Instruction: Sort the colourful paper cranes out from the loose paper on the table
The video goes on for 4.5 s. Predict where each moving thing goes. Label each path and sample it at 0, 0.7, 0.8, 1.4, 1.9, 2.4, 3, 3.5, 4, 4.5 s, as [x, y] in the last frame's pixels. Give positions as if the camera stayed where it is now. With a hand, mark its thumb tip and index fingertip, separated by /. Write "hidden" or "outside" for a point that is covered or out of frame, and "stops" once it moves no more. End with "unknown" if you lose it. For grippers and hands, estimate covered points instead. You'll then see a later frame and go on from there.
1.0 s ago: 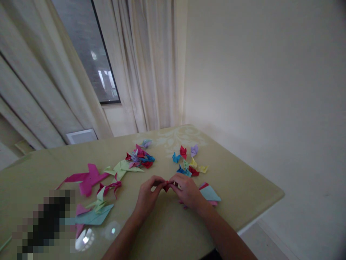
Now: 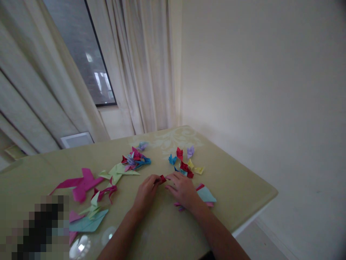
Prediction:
small red paper crane: [163, 179] [191, 158] [194, 161] stops
blue paper crane: [141, 163] [141, 163] [143, 162] [173, 170] [200, 150] [196, 152] stops
blue paper crane: [148, 160] [148, 160] [148, 160] [148, 160] [150, 161] [180, 176] [179, 183] stops
small pink paper crane: hidden hidden hidden [130, 168] [130, 168] [130, 168] [135, 167] [173, 173] [192, 158] [190, 159]
purple paper crane: hidden hidden hidden [136, 160] [136, 160] [136, 160] [136, 160] [136, 160] [138, 159] [172, 167]
left hand: [159, 181]/[162, 183] [138, 170]/[141, 166] [139, 170]/[143, 168] [157, 177]/[159, 173] [150, 165]/[152, 164] [170, 177]/[171, 171] [141, 163]/[140, 162] [174, 173]/[174, 173] [141, 169]/[141, 162] [167, 178]/[172, 178]
right hand: [168, 183]/[165, 178] [195, 162]/[194, 159] [194, 163]/[193, 158] [179, 170]/[175, 169] [201, 153]/[203, 152] [200, 156]/[201, 156] [198, 152]/[198, 152] [176, 176]/[174, 175] [194, 155]/[193, 158] [180, 168]/[177, 162]

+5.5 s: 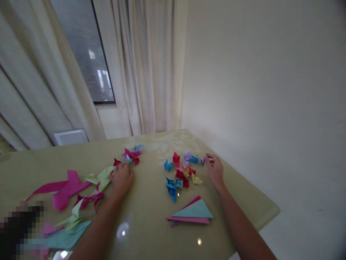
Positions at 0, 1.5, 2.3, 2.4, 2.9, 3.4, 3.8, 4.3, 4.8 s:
pale blue paper crane: [128, 160] [206, 154] stops
red paper crane: [136, 160] [153, 160] [184, 186] stops
magenta paper crane: [135, 155] [135, 155] [134, 154] [135, 154] [173, 162] [179, 167] [187, 161] [211, 155] [209, 158]
dark red paper crane: [117, 162] [117, 162] [117, 162] [117, 162] [117, 162] [117, 162] [117, 162] [121, 162] [144, 157]
left hand: [129, 168]/[129, 164] [156, 164]/[156, 163] [138, 161]/[139, 156] [137, 161]/[138, 155] [169, 161]/[171, 161] [177, 164]/[177, 163] [169, 159]/[169, 155] [121, 165]/[120, 163] [145, 159]/[145, 157]
right hand: [206, 156]/[205, 155] [205, 156]/[204, 156] [186, 166]/[184, 163] [186, 165]/[184, 163] [182, 169]/[181, 159] [183, 168]/[182, 160] [192, 160]/[192, 157] [213, 155]/[215, 157] [210, 158]/[213, 155]

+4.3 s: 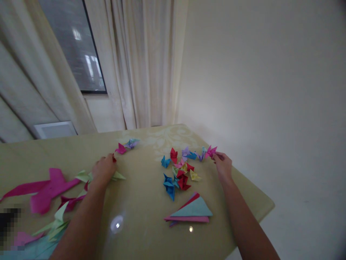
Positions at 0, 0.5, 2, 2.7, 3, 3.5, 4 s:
magenta paper crane: [211, 152] [208, 154] [211, 159] stops
dark red paper crane: [114, 158] [140, 153] [196, 184] stops
magenta paper crane: [121, 149] [121, 149] [136, 142] [198, 151] [199, 151] [191, 159] [191, 159]
light green folded paper triangle: [119, 176] [119, 176] [119, 176] [119, 173] [119, 172] [127, 179] [161, 189]
left hand: [113, 161]/[113, 159] [141, 155]/[141, 153] [138, 143]/[138, 142] [142, 162]/[141, 156] [125, 183]/[126, 178] [125, 183]/[123, 175] [160, 192]/[161, 188]
right hand: [212, 151]/[213, 153] [208, 154]/[211, 151] [187, 162]/[185, 163] [198, 153]/[197, 154] [198, 154]/[197, 154] [195, 156]/[193, 156] [172, 187]/[170, 178]

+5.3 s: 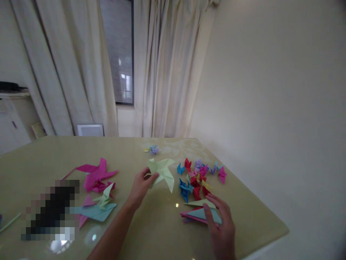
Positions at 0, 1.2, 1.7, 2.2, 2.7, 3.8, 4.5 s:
light green folded paper triangle: [201, 203] [213, 195] stops
light green paper pinwheel: [162, 171] [199, 159] [171, 158] [174, 160] stops
dark pink paper crane: [103, 187] [108, 184] [132, 179] [149, 174] [178, 163] [172, 172] [175, 172]
large magenta paper pinwheel: [97, 173] [97, 173] [97, 173] [97, 173] [114, 171] [129, 167] [168, 152]
left hand: [158, 171]/[157, 170] [125, 177]/[129, 175] [135, 165]/[132, 162] [143, 165]/[143, 160] [117, 178]/[113, 177] [124, 164]/[123, 164] [132, 168]/[132, 166]
right hand: [206, 203]/[207, 196] [202, 161]/[201, 161] [169, 156]/[170, 151] [148, 176]/[147, 175] [181, 166]/[179, 163] [170, 172]/[170, 173] [166, 151]/[168, 151]

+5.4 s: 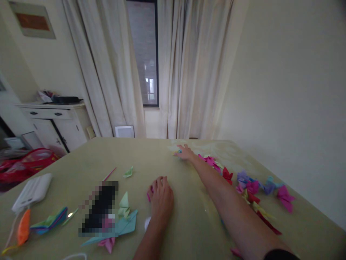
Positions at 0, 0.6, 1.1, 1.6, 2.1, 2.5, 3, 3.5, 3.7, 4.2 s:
lavender paper crane: [192, 174] [198, 192] [199, 193] [237, 171] [239, 184] [248, 189] stops
light blue paper crane: [180, 152] [173, 186] [168, 185] [168, 185] [173, 187] [199, 199] [211, 182] [209, 188] [212, 185] [212, 185]
small yellow paper crane: [175, 153] [159, 179] [159, 179] [159, 179] [159, 179] [159, 179] [159, 179] [175, 183] [178, 183] [196, 200]
left hand: [166, 187]/[167, 178] [172, 186]/[173, 179] [190, 199]/[195, 194] [170, 189]/[169, 179] [175, 188]/[173, 176] [198, 202]/[192, 184] [164, 184]/[158, 176] [173, 187]/[173, 180] [177, 190]/[179, 187] [185, 195]/[187, 195]
right hand: [177, 155]/[178, 147] [187, 182]/[180, 170] [203, 198]/[198, 195] [237, 176]/[233, 175] [238, 182]/[232, 178] [208, 200]/[204, 194] [213, 183]/[211, 184] [212, 188]/[206, 183] [204, 196]/[201, 192] [205, 204]/[201, 203]

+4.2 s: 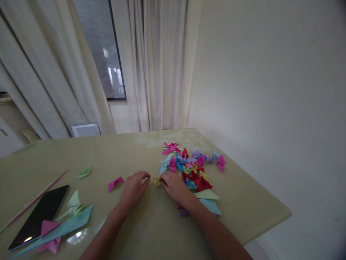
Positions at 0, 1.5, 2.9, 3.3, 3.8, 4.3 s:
small magenta folded paper: [116, 183] [173, 165] stops
light green paper crane: [74, 205] hidden [153, 179] [156, 182] [147, 177] [158, 175]
light blue folded paper triangle: [71, 225] [56, 234] [111, 204] stops
pink folded origami piece: [50, 235] [41, 240] [54, 230] stops
left hand: [146, 179]/[149, 178] [97, 204]/[88, 196] [155, 184]/[149, 174] [156, 183]/[155, 175] [153, 181]/[150, 179] [153, 184]/[156, 175]
right hand: [163, 182]/[160, 182] [174, 168]/[174, 170] [159, 185]/[161, 185] [157, 181]/[157, 183] [154, 184]/[156, 185] [159, 177]/[160, 178]

